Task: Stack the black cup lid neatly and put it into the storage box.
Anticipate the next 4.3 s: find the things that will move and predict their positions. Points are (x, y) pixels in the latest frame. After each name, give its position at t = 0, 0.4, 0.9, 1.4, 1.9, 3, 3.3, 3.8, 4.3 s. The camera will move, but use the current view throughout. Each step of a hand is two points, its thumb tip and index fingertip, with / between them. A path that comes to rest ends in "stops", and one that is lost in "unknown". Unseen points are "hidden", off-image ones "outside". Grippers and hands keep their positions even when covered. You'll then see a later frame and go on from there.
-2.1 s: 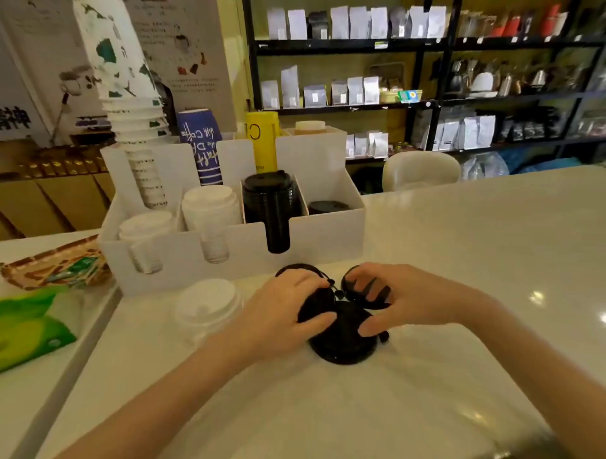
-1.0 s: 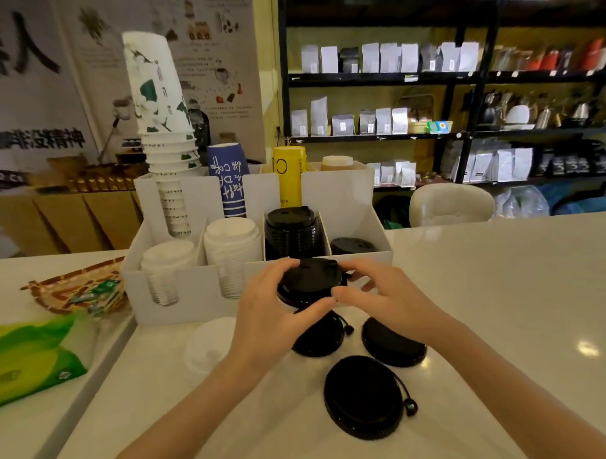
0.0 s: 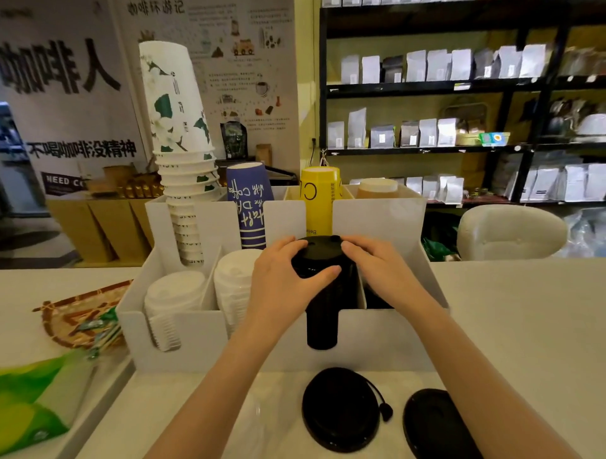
black cup lid: (341, 409) (341, 409) (341, 409) (341, 409) (346, 416) (321, 238) (319, 248) stops
left hand: (339, 264)/(310, 232) (337, 272)/(315, 242) (320, 270)/(315, 243) (347, 408)/(341, 361) (357, 444)/(340, 372) (347, 257)/(314, 214) (338, 258)/(310, 223) (324, 250)/(306, 221) (327, 254)/(307, 229)
right hand: (344, 240)/(333, 231) (345, 243)/(336, 260) (355, 280)/(354, 255) (367, 389)/(356, 364) (367, 404)/(363, 398) (347, 224)/(341, 199) (336, 240)/(342, 211) (339, 232)/(327, 223) (340, 238)/(332, 220)

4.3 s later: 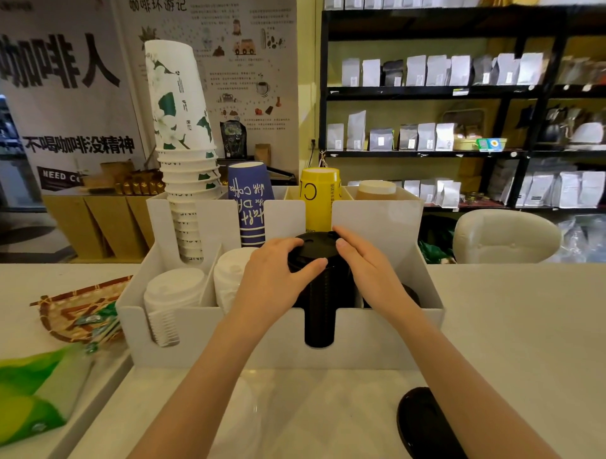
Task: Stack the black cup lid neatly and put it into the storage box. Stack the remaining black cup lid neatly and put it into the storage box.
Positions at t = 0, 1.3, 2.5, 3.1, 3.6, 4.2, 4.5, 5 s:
black cup lid: (426, 424) (445, 436) (377, 254) (315, 241) stops
left hand: (326, 254)/(307, 229) (448, 409)/(429, 369) (396, 275)/(366, 218) (326, 251)/(302, 222) (323, 253)/(308, 218) (340, 255)/(325, 231) (388, 362)/(379, 311) outside
right hand: (339, 238)/(331, 221) (478, 429)/(472, 384) (414, 241)/(404, 216) (339, 243)/(321, 232) (340, 247)/(330, 231) (363, 283)/(377, 236) (412, 360)/(411, 308) outside

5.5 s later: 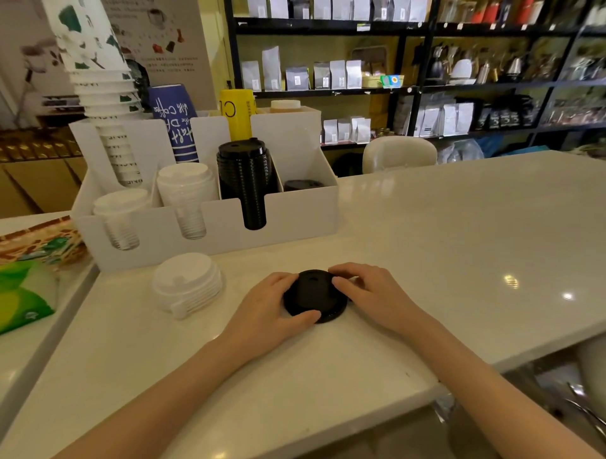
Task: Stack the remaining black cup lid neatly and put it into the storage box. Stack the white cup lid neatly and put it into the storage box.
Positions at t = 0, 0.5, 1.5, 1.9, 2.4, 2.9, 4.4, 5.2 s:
black cup lid: (315, 295) (297, 243) (246, 128) (240, 143) stops
left hand: (323, 311)/(307, 270) (301, 250)/(283, 218) (247, 114)/(226, 102) (245, 128)/(224, 125) (249, 138)/(227, 126) (253, 145)/(233, 129) (253, 157)/(235, 135) (207, 273)/(168, 232)
right hand: (334, 275)/(324, 266) (309, 218)/(300, 204) (260, 98)/(252, 94) (254, 117)/(246, 106) (256, 128)/(249, 116) (254, 127)/(241, 122) (257, 134)/(251, 131) (208, 227)/(204, 207)

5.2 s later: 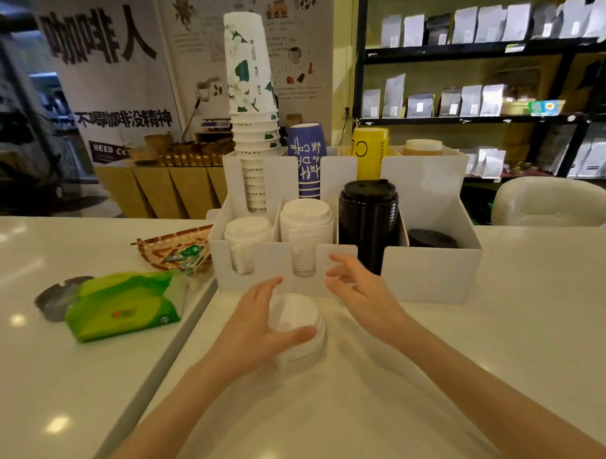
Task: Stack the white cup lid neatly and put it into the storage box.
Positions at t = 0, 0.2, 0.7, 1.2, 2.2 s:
stack of white cup lids: (295, 326) (298, 320) (297, 317) (278, 270) (252, 224)
left hand: (317, 328)/(285, 270) (320, 368)/(279, 287) (315, 351)/(278, 281) (295, 294)/(266, 236) (260, 228)/(242, 191)
right hand: (325, 274)/(323, 250) (311, 304)/(311, 281) (304, 316)/(300, 300) (285, 258)/(281, 240) (257, 204)/(262, 198)

